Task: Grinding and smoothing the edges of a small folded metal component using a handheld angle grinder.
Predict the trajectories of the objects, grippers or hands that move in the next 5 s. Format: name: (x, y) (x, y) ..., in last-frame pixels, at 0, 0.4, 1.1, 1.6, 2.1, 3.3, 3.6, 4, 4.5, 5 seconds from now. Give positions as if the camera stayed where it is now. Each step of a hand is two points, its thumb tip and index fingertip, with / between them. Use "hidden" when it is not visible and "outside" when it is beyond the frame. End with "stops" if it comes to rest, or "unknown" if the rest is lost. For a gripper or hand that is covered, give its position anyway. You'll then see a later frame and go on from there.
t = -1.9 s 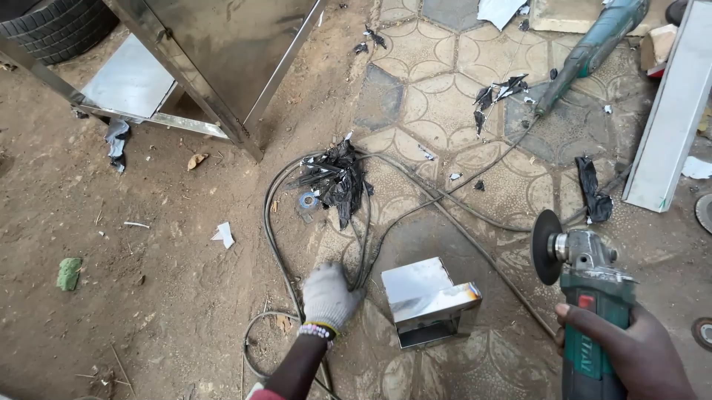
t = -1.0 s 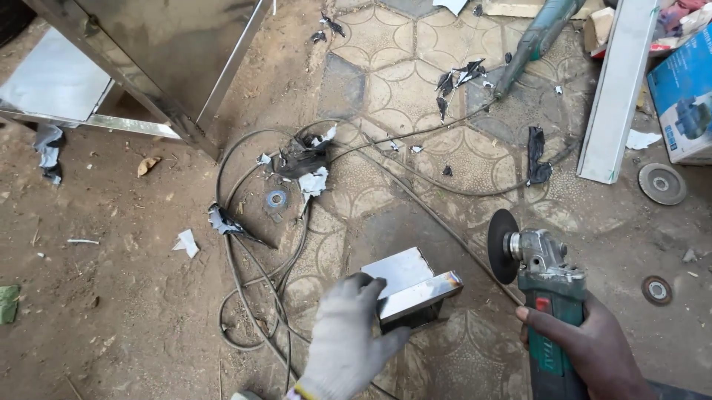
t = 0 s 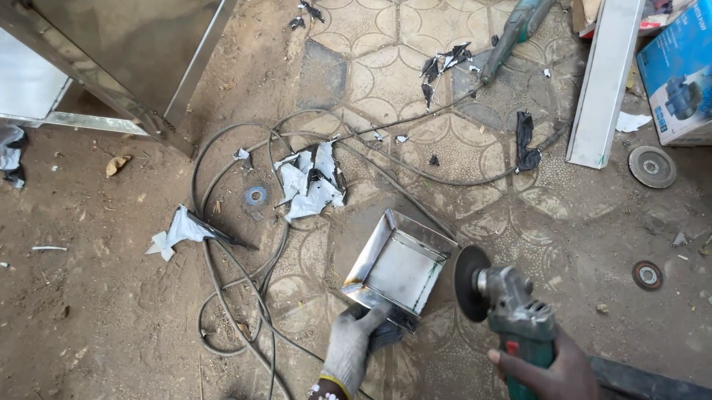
green angle grinder: (518, 327) (486, 340) (466, 314) (467, 306) (459, 299) (501, 309) (500, 305) (505, 294) (510, 260) (496, 276)
small folded steel box: (398, 270) (395, 269) (394, 266) (396, 248) (391, 249) (396, 247) (396, 247) (393, 248) (379, 244) (380, 243)
left hand: (389, 306)/(389, 301) (384, 305)/(387, 303) (380, 301)/(382, 312) (373, 272)/(377, 277) (372, 272)/(372, 283) (359, 285)/(369, 295) (359, 304)/(366, 303) (387, 278)/(380, 293) (355, 258)/(352, 256) (361, 237)/(335, 227)
right hand: (493, 353)/(518, 323) (466, 372)/(498, 329) (445, 341)/(478, 317) (446, 335)/(469, 305) (447, 326)/(476, 282) (476, 333)/(492, 299) (477, 329)/(492, 294) (479, 320)/(496, 287) (482, 285)/(504, 246) (467, 293)/(497, 254)

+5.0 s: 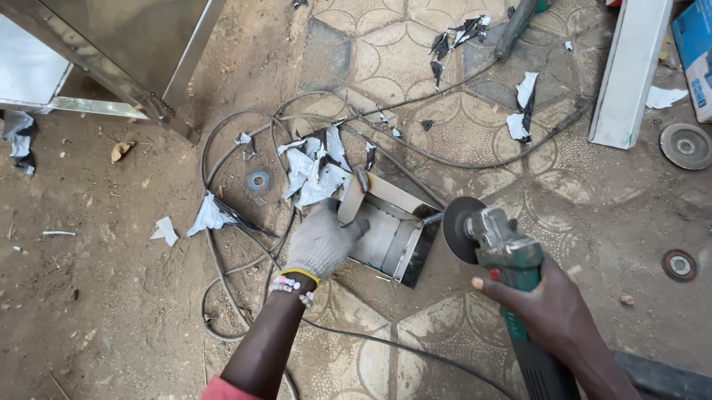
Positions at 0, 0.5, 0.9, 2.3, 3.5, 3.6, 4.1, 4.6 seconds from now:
green angle grinder: (512, 262) (522, 278) (545, 282) (508, 243) (483, 219) (481, 222) (478, 220) (474, 213)
small folded steel box: (388, 229) (402, 236) (412, 239) (388, 225) (389, 226) (390, 225) (391, 221) (391, 219)
left hand: (367, 222)/(340, 212) (389, 247)/(375, 228) (424, 270)/(409, 276) (356, 243)/(376, 222) (352, 258)/(379, 227) (355, 256)/(381, 227) (374, 240)/(383, 230) (365, 245)/(383, 227)
right hand: (480, 280)/(514, 240) (492, 299)/(520, 273) (514, 300)/(538, 277) (474, 275)/(523, 247) (460, 252)/(506, 220) (460, 255)/(504, 221) (466, 250)/(499, 219) (460, 245)/(492, 212)

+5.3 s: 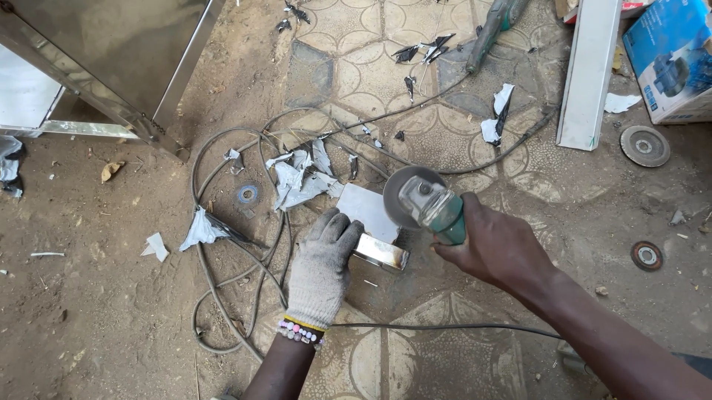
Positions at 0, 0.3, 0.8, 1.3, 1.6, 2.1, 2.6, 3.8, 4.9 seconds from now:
green angle grinder: (443, 218) (445, 213) (443, 211) (441, 207) (471, 193) (489, 215) (501, 214) (432, 210) (419, 221)
small folded steel box: (370, 224) (371, 224) (371, 224) (371, 223) (371, 222) (373, 215) (369, 211) (353, 204) (349, 203)
left hand: (345, 248)/(361, 230) (349, 243)/(361, 229) (345, 248)/(362, 229) (341, 249)/(363, 230) (341, 255)/(360, 224) (364, 253)/(361, 207) (417, 261)/(369, 234) (369, 260)/(359, 235) (363, 259)/(358, 236)
right hand: (434, 250)/(461, 213) (435, 246)/(463, 208) (433, 245)/(457, 207) (431, 237)/(458, 202) (445, 224)/(485, 191) (462, 246)/(505, 201) (471, 238)/(512, 210) (414, 237)/(452, 207) (401, 250)/(431, 225)

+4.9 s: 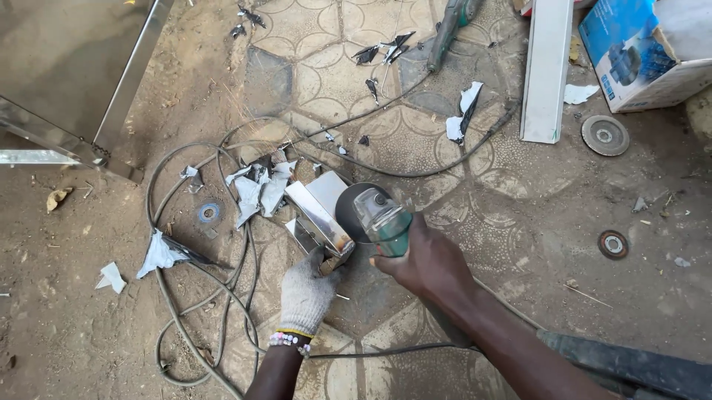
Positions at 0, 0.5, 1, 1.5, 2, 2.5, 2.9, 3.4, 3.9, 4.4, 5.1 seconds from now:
green angle grinder: (390, 231) (399, 223) (403, 220) (392, 227) (392, 229) (423, 208) (411, 218) (416, 223) (412, 222) (407, 223) (401, 228)
right hand: (373, 263)/(403, 234) (382, 254)/(412, 221) (386, 247)/(415, 214) (377, 260)/(405, 226) (378, 262)/(407, 220) (407, 231)/(437, 214) (396, 239)/(429, 219) (392, 249)/(432, 225) (392, 251)/(429, 227) (387, 250)/(425, 221) (382, 257)/(417, 231)

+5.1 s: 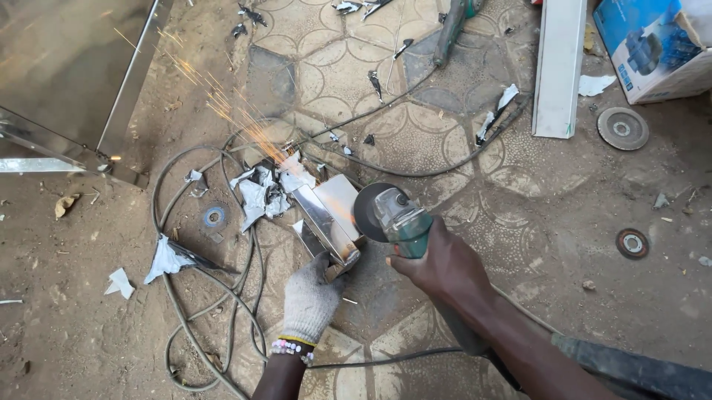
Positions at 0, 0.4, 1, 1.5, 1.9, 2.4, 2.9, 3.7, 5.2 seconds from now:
green angle grinder: (409, 232) (420, 226) (421, 232) (422, 227) (420, 226) (422, 225) (413, 232) (419, 227) (396, 241)
right hand: (390, 262)/(426, 234) (395, 256)/(433, 229) (399, 259)/(443, 231) (399, 254)/(441, 224) (397, 252)/(439, 226) (399, 252)/(441, 227) (395, 256)/(431, 232) (402, 251)/(439, 226) (384, 271)/(414, 244)

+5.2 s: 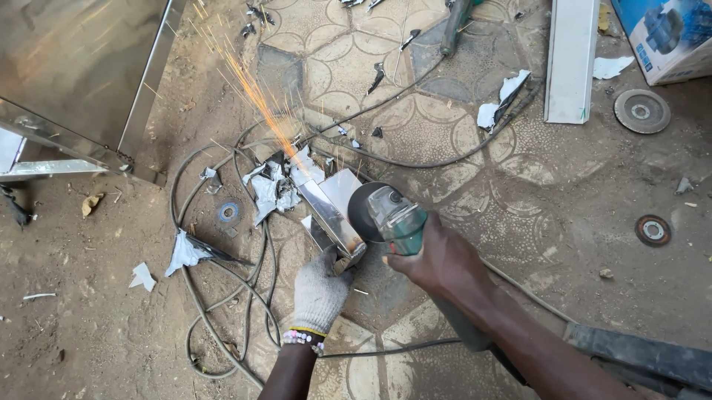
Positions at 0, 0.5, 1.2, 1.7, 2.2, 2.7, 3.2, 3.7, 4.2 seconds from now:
green angle grinder: (404, 230) (415, 217) (418, 217) (418, 218) (412, 222) (429, 220) (418, 217) (420, 214) (412, 222)
right hand: (392, 260)/(422, 233) (402, 250)/(434, 224) (405, 243)/(436, 219) (406, 247)/(438, 222) (396, 252)/(430, 223) (414, 250)/(448, 225) (404, 242)/(439, 218) (403, 240)/(442, 217) (398, 254)/(432, 228)

